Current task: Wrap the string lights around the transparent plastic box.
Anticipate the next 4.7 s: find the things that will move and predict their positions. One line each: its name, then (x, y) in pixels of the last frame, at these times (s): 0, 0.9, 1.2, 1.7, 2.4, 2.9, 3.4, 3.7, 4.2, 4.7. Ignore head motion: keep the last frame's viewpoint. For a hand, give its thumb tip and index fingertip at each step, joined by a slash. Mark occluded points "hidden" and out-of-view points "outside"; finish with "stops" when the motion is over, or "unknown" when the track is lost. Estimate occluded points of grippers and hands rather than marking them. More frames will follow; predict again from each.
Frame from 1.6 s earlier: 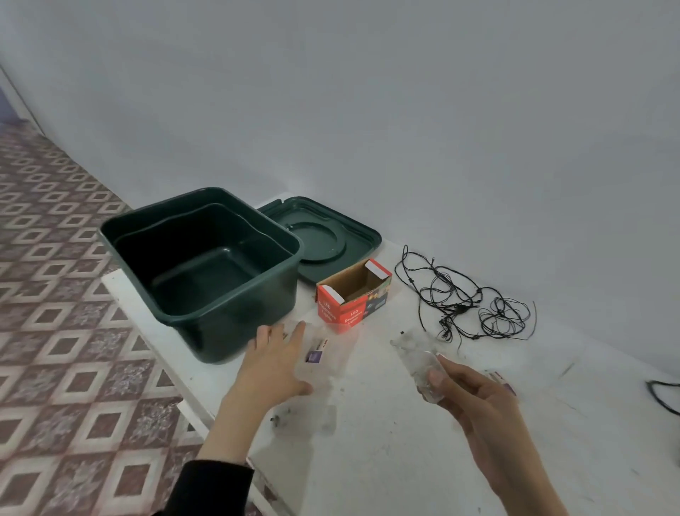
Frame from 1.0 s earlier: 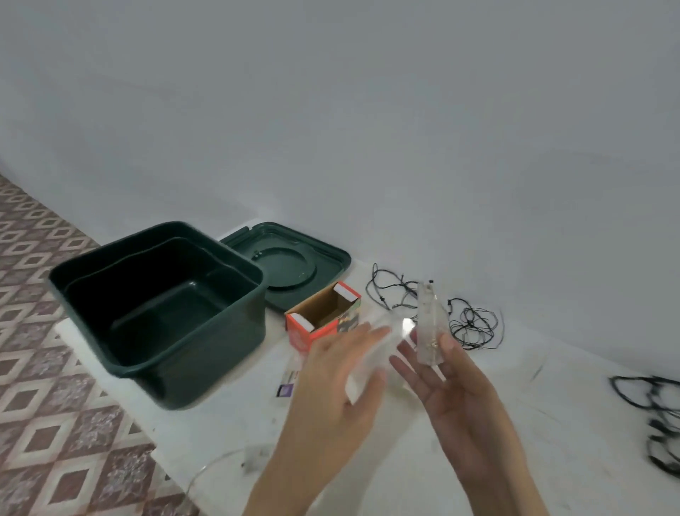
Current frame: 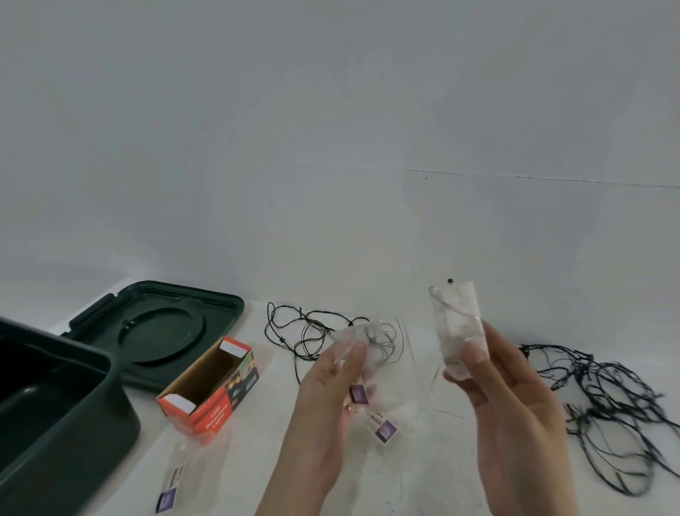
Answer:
clear battery box with wire lights: (459, 328) (402, 348) (387, 357) (365, 362) (366, 364) (366, 361) (402, 374) (405, 388) hidden hidden
clear bag with purple label: (359, 367) (358, 366) (363, 362) (359, 363) (364, 365) (366, 359) (404, 372) (406, 386) (417, 398) (415, 408)
left hand: (374, 350)/(368, 335) (372, 332)/(352, 303) (375, 327)/(349, 301) (353, 330)/(359, 304) (380, 338)/(363, 306) (376, 332)/(365, 307) (426, 401)/(394, 318) (418, 426)/(405, 333) (389, 388)/(379, 334) (335, 409)/(329, 363)
right hand: (478, 364)/(460, 323) (408, 387)/(421, 331) (401, 379)/(403, 353) (409, 380)/(386, 347) (419, 375)/(410, 362) (414, 385)/(391, 346) (412, 418)/(434, 318) (420, 427)/(423, 337) (409, 417)/(413, 384) (406, 416)/(412, 393)

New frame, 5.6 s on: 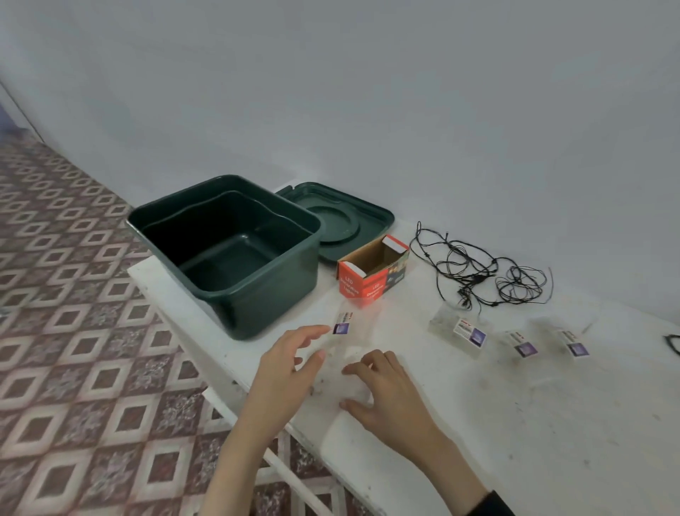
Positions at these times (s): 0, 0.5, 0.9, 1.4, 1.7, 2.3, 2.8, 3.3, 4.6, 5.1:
clear battery box with wire lights: (331, 389) (476, 306) (601, 253) (588, 363) (599, 315) (619, 281) (610, 331) (601, 310) (610, 336) outside
left hand: (324, 347)/(336, 329) (400, 306)/(423, 297) (586, 330)/(594, 317) (581, 289)/(563, 304) (525, 299)/(559, 329) (573, 328)/(601, 334) (608, 299)/(593, 300) (551, 318)/(562, 337) (539, 303)/(569, 320) (545, 322)/(568, 333)
right hand: (340, 403)/(341, 375) (500, 348)/(479, 316) (596, 292)/(633, 264) (591, 372)/(569, 349) (659, 360)/(633, 316) (623, 308)/outside (612, 349)/(583, 311) (613, 338)/(622, 305) (678, 392)/(648, 339) outside

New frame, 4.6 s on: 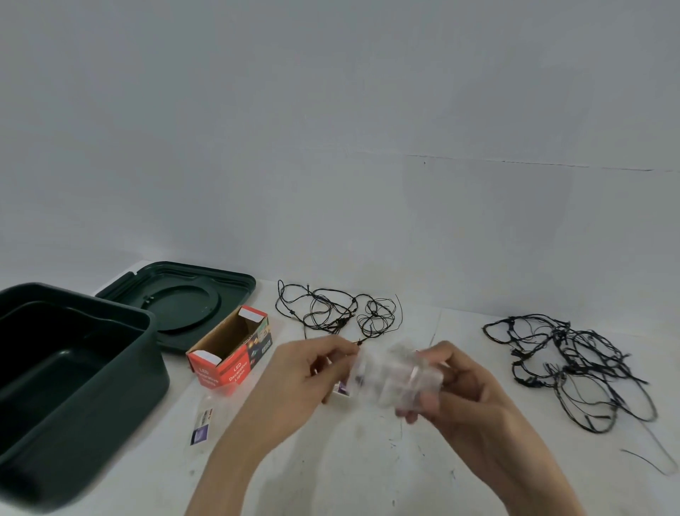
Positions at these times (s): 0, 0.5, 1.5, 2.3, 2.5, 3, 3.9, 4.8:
clear battery box with wire lights: (395, 381) (449, 307) (424, 298) (355, 426) (376, 384) (395, 326) (393, 369) (432, 340)
left hand: (355, 356)/(372, 371) (358, 378)/(374, 384) (346, 347)/(362, 354) (346, 334)/(349, 343) (341, 362)/(353, 370) (368, 390)/(380, 401) (343, 343)/(363, 359) (356, 357)/(355, 349)
right hand: (428, 431)/(416, 378) (448, 329)/(464, 318) (443, 332)/(447, 306) (374, 436)/(365, 408) (397, 425)/(399, 380) (398, 350)/(414, 336) (422, 410)/(415, 369) (438, 357)/(430, 338)

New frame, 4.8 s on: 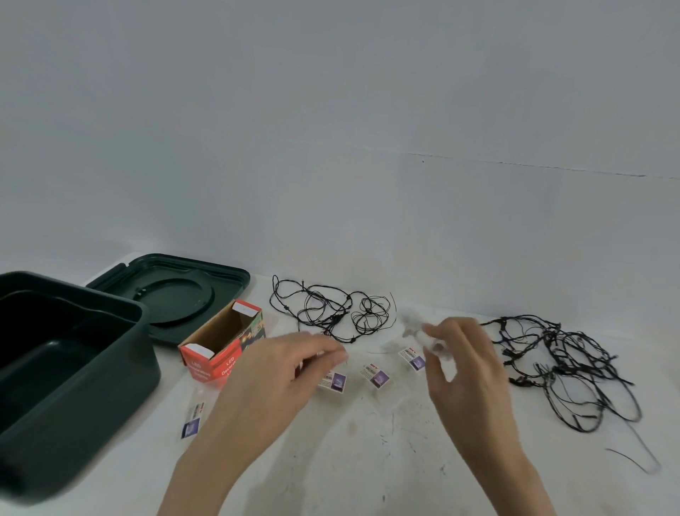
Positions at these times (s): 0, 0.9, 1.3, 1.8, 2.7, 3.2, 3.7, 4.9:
clear battery box with wire lights: (427, 337) (463, 304) (410, 349) (391, 376) (378, 396) (434, 319) (407, 318) (351, 343)
left hand: (351, 353)/(350, 345) (345, 365)/(360, 376) (371, 370)/(377, 344) (329, 346)/(348, 349) (329, 336)/(329, 346) (324, 348)/(339, 359) (355, 411)/(363, 390) (349, 383)/(359, 391)
right hand: (432, 354)/(424, 336) (469, 327)/(493, 320) (409, 362)/(418, 352) (424, 412)/(408, 369) (385, 404)/(380, 388) (465, 361)/(454, 333) (403, 334)/(422, 335) (351, 362)/(367, 351)

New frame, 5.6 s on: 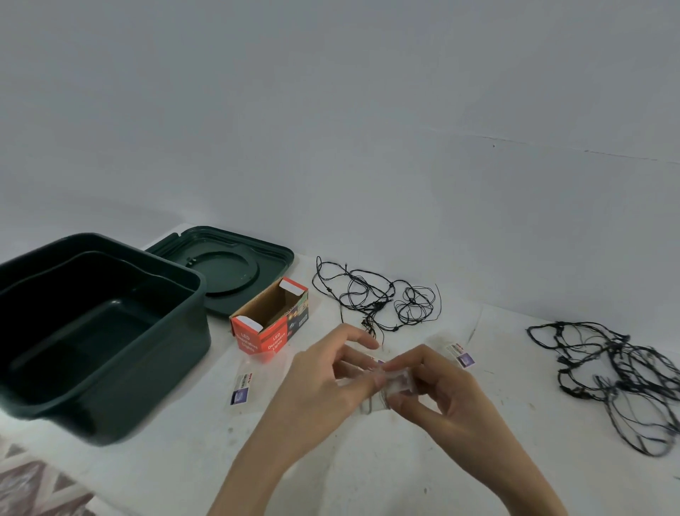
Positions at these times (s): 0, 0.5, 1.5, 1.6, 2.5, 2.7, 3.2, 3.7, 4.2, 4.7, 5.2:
clear battery box with wire lights: (385, 389) (335, 418) (347, 359) (348, 359) (368, 379) (362, 381) (365, 382) (365, 380) (359, 381) (354, 376) (345, 367)
clear bag with purple label: (252, 383) (252, 383) (289, 366) (297, 370) (352, 394) (356, 391) (366, 388) (366, 384) (359, 384) (356, 379) (347, 372)
left hand: (391, 372)/(384, 346) (332, 382)/(336, 379) (321, 371)/(267, 319) (328, 375)/(283, 322) (349, 351)/(340, 336) (348, 351)/(337, 335) (355, 350)/(351, 334) (374, 349)/(345, 327) (370, 338)/(350, 326) (369, 333)/(341, 327) (357, 339)/(333, 318)
right hand: (387, 402)/(382, 378) (337, 428)/(348, 412) (362, 373)/(378, 376) (362, 371)/(376, 374) (379, 383)/(385, 390) (383, 376)/(381, 392) (414, 385)/(371, 379) (425, 397)/(397, 359) (382, 426)/(391, 349) (398, 383)/(384, 366) (383, 388)/(369, 358)

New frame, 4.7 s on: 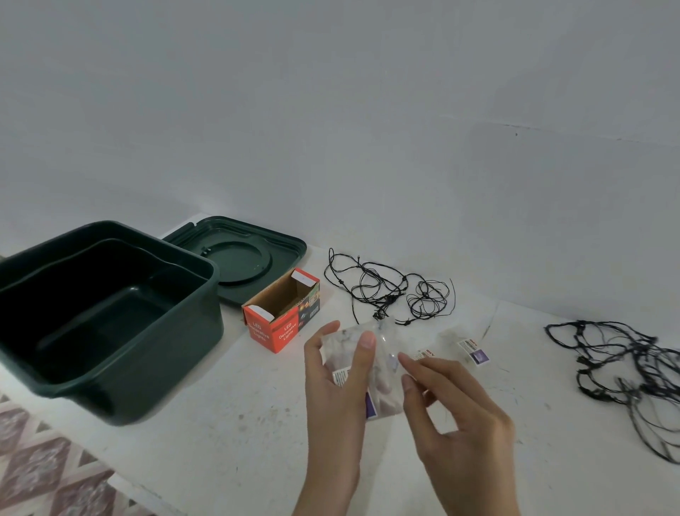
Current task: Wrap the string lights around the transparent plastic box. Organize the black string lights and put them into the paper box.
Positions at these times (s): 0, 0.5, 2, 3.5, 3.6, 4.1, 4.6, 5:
clear bag with purple label: (364, 371) (355, 363) (286, 379) (301, 338) stops
labeled clear bag of packed lights: hidden hidden (361, 356) (259, 380) (262, 378) (259, 370) (265, 377) hidden
black string lights: (388, 289) (388, 289) (388, 289) (388, 289) (388, 289) (388, 289) (410, 334) (525, 245)
left hand: (379, 325)/(351, 318) (367, 331)/(343, 309) (299, 389)/(275, 353) (337, 362)/(329, 331) (332, 356)/(332, 332) (333, 365)/(327, 334) (407, 351)/(406, 309) (500, 225)/(519, 228)
right hand: (407, 377)/(394, 359) (392, 381)/(378, 351) (367, 397)/(356, 345) (298, 433)/(316, 388) (297, 432)/(317, 376) (373, 333)/(377, 306) (450, 333)/(435, 329) outside

